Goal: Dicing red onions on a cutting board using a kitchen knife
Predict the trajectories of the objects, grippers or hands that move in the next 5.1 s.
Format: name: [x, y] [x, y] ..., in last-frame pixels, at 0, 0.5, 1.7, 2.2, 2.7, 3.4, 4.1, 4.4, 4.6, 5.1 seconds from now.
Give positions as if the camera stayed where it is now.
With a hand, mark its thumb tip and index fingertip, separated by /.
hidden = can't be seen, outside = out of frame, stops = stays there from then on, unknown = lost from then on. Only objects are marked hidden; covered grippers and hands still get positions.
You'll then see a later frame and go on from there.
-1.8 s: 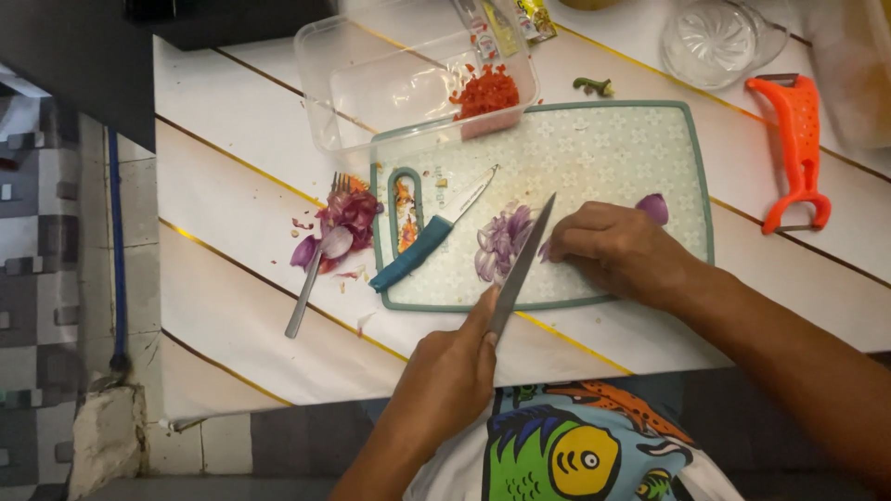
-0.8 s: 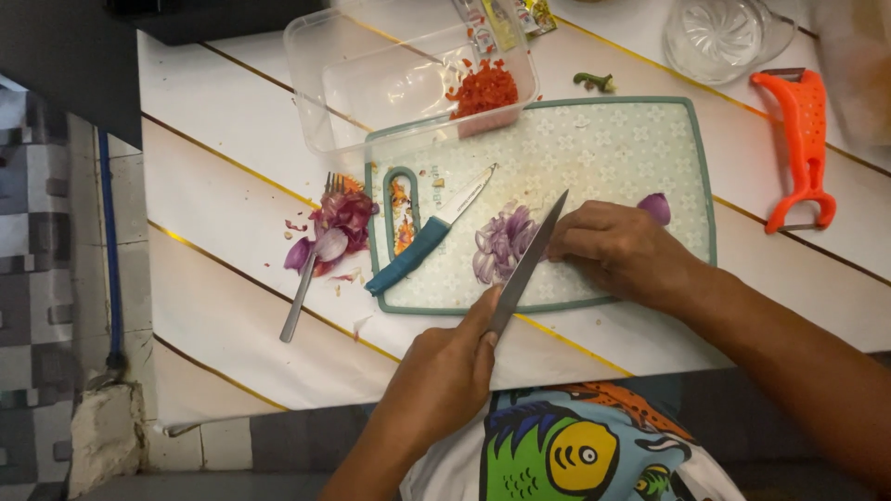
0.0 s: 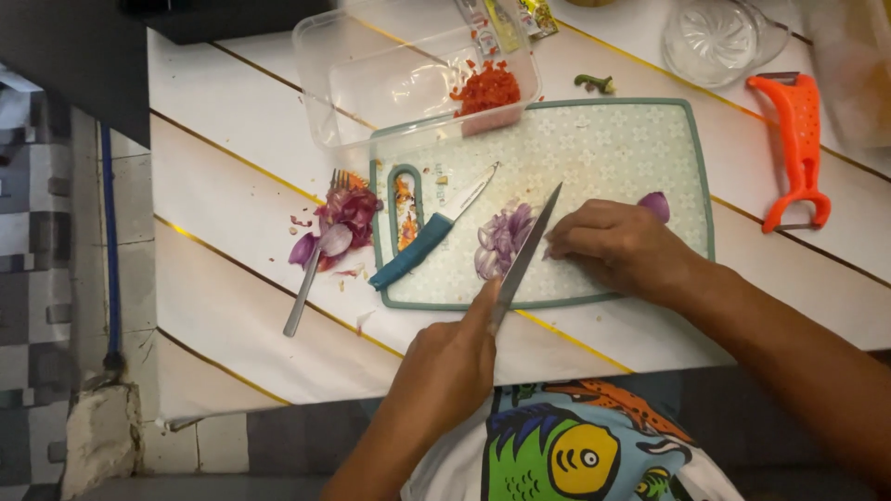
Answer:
long steel kitchen knife: [514, 277] [519, 284] [519, 286] [521, 283] [521, 286] [525, 286] [512, 289] [510, 288] [512, 291] [501, 295]
left hand: [487, 339]/[496, 277] [496, 345]/[500, 285] [491, 348]/[501, 286] [489, 338]/[504, 277] [499, 341]/[504, 283] [492, 349]/[506, 288] [492, 359]/[500, 295] [487, 357]/[497, 299] [482, 361]/[496, 305] [478, 367]/[483, 311]
right hand: [560, 249]/[553, 253] [567, 242]/[553, 244] [568, 241]/[550, 244] [569, 243]/[550, 244] [558, 244]/[552, 246] [563, 244]/[554, 248] [550, 236]/[551, 237] [543, 246]/[537, 246] [532, 246]/[528, 240] [539, 251]/[510, 251]

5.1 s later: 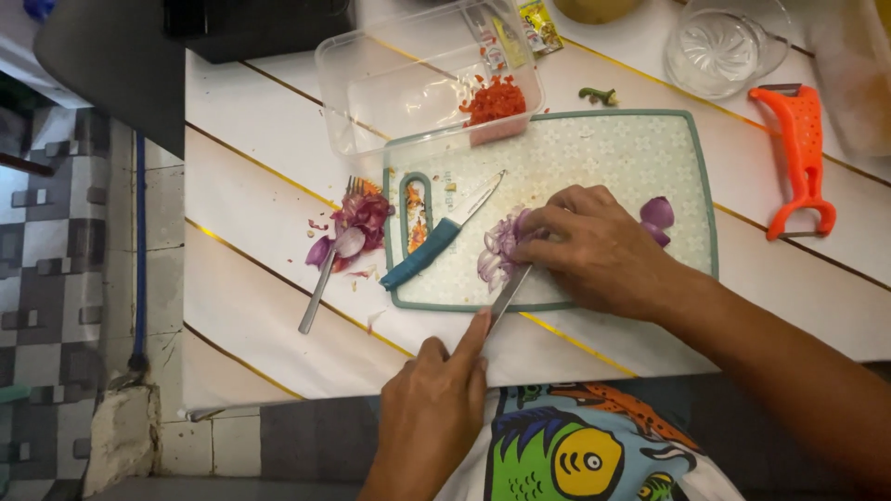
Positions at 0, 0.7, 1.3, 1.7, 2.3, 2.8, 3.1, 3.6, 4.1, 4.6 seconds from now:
long steel kitchen knife: [504, 296] [495, 297] [484, 297] [482, 294] [518, 285] [503, 278] [512, 283] [539, 285] [551, 273] [555, 272]
red onion wedge: [656, 235] [656, 235] [606, 257] [596, 245] [582, 222] [584, 222] [584, 222] [580, 233] [581, 237] [577, 243]
left hand: [481, 366]/[486, 312] [488, 368]/[483, 322] [486, 361]/[485, 328] [486, 357]/[490, 328] [505, 345]/[517, 325] [499, 342]/[505, 321] [500, 348]/[506, 320] [520, 345]/[523, 316] [531, 338]/[530, 300] [521, 344]/[529, 293]
right hand: [540, 254]/[512, 253] [696, 237]/[675, 206] [618, 277]/[599, 261] [608, 265]/[611, 237] [585, 235]/[588, 220] [590, 320]/[581, 311] [601, 281]/[599, 264] [579, 245]/[580, 230] [578, 248]/[580, 234] [574, 248]/[577, 237]

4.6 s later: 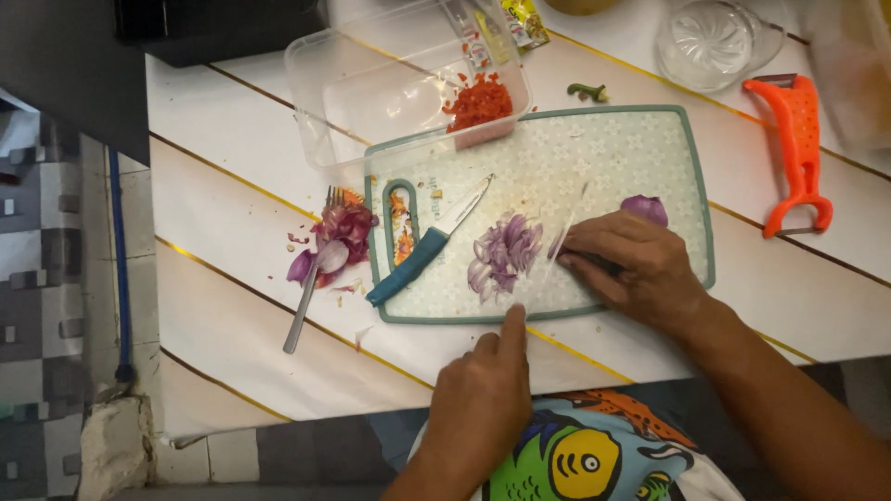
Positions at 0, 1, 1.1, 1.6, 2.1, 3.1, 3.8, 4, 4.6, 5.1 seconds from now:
left hand: [507, 359]/[515, 306] [498, 366]/[513, 308] [498, 366]/[514, 306] [495, 361]/[510, 300] [511, 352]/[513, 302] [502, 357]/[514, 302] [512, 345]/[515, 303] [509, 350]/[514, 309] [502, 347]/[514, 322] [499, 351]/[502, 336]

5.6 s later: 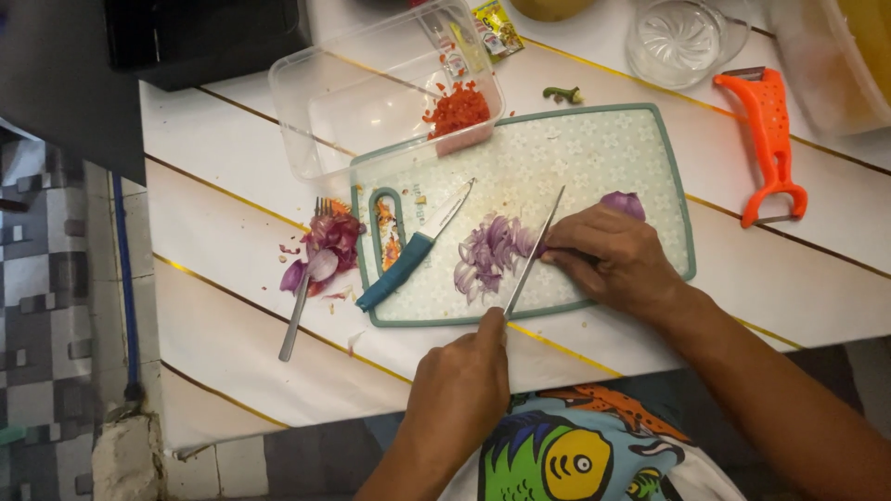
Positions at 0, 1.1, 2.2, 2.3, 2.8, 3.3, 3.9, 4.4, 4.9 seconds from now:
left hand: [495, 348]/[498, 321] [494, 342]/[495, 332] [498, 344]/[496, 338] [498, 342]/[496, 337] [494, 341]/[499, 340] [492, 337]/[492, 330] [483, 345]/[484, 341] stops

